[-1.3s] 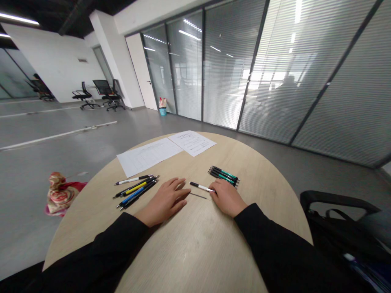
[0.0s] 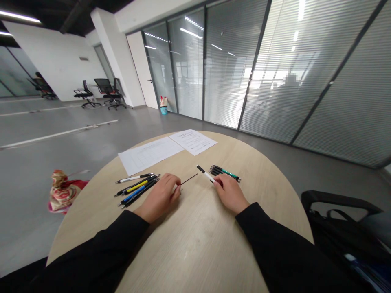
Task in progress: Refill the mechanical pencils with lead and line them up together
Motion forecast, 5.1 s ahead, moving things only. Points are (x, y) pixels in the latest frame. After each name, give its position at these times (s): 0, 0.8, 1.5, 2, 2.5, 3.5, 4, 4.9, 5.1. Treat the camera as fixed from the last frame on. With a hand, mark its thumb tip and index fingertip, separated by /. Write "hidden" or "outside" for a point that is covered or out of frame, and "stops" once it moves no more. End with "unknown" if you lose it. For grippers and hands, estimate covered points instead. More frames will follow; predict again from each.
white mechanical pencil with black grip: (208, 175) (208, 174) (207, 175) (207, 175) (205, 180) (200, 185) stops
thin dark lead refill: (189, 179) (183, 173) (183, 173) (183, 174) (187, 181) (186, 184) hidden hidden hidden
left hand: (180, 187)/(181, 188) (174, 181)/(176, 180) (174, 181)/(177, 181) (173, 181)/(177, 180) (177, 183)/(180, 184) (181, 187)/(183, 188) (180, 188)/(182, 190) stops

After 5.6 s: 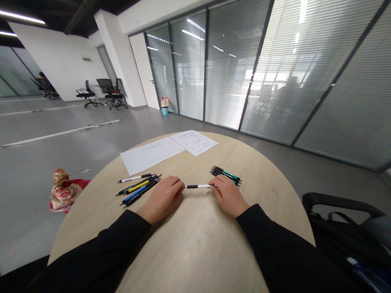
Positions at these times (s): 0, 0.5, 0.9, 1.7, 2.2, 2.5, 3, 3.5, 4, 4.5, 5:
left hand: (182, 188)/(183, 193) (182, 187)/(184, 191) (182, 187)/(184, 190) (179, 186)/(183, 184) (179, 190)/(185, 194) (178, 190)/(179, 193) (178, 187)/(178, 190) (178, 186)/(180, 189) (181, 187)/(181, 192) (183, 189)/(185, 190) (182, 187)/(182, 189)

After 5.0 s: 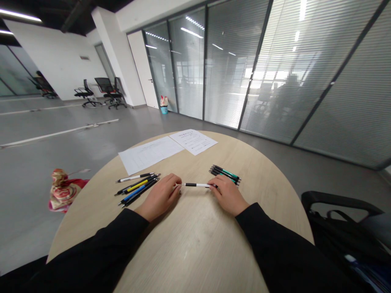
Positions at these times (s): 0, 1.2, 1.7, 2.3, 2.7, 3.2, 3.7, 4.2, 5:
small metal pencil tip cone: hidden hidden hidden hidden (181, 190) (176, 183) stops
left hand: (180, 186)/(181, 188) (182, 187)/(182, 190) (180, 189)/(183, 186) (181, 193)/(182, 200) (182, 189)/(179, 195) (177, 178)/(169, 191) (178, 178)/(171, 195) stops

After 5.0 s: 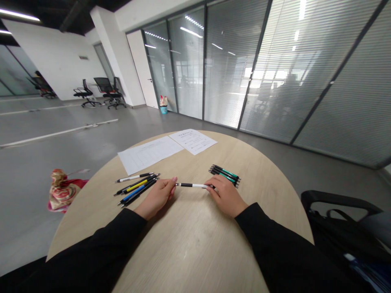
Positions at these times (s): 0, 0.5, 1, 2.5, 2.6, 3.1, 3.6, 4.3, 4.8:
left hand: (179, 178)/(171, 195) (181, 179)/(172, 196) (184, 183)/(179, 191) (186, 186)/(180, 190) (185, 183)/(180, 191) (185, 185)/(178, 196) (183, 181)/(180, 196) (187, 187)/(182, 191) (186, 184)/(179, 196)

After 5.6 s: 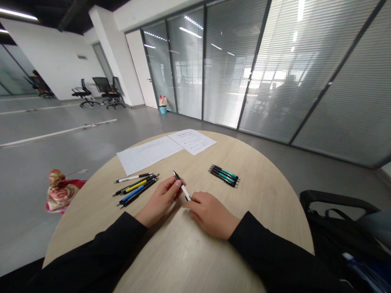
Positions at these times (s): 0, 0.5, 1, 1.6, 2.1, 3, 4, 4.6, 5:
white mechanical pencil with black grip: (184, 189) (186, 192) (187, 192) (186, 192) (185, 191) (194, 186) (217, 182) stops
small metal pencil tip cone: (175, 173) (183, 175) (182, 174) (183, 174) (180, 173) (181, 173) (205, 174) stops
left hand: (184, 181)/(186, 188) (188, 189)/(189, 194) (189, 189)/(189, 195) (189, 189)/(188, 195) (188, 187)/(186, 195) (188, 187)/(186, 191) (189, 189)/(186, 196) stops
right hand: (191, 211)/(186, 210) (189, 216)/(188, 217) (191, 214)/(189, 216) (189, 216)/(188, 217) (189, 214)/(186, 214) (206, 197)/(203, 194) (230, 187)/(232, 190) stops

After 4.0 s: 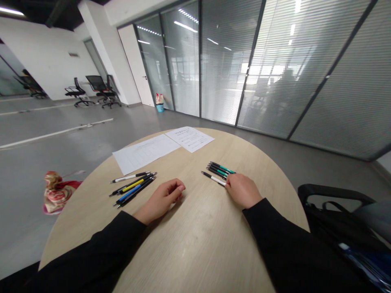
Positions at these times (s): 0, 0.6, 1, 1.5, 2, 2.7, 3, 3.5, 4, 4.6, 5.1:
left hand: (186, 187)/(184, 194) (186, 188)/(184, 194) (186, 188)/(184, 195) (186, 188)/(184, 194) (186, 188)/(184, 194) (186, 188)/(184, 195) (186, 188)/(184, 194) (186, 188)/(184, 195) (176, 185)/(175, 188) (142, 178)/(145, 174) (154, 181)/(154, 180)
right hand: (228, 183)/(230, 187) (232, 183)/(232, 186) (229, 183)/(231, 185) (230, 182)/(232, 183) (230, 182)/(231, 183) (230, 182)/(232, 183) (229, 182)/(231, 183) (230, 182)/(231, 183) (227, 180)/(229, 182) (210, 193)/(211, 195) (205, 199)/(205, 202)

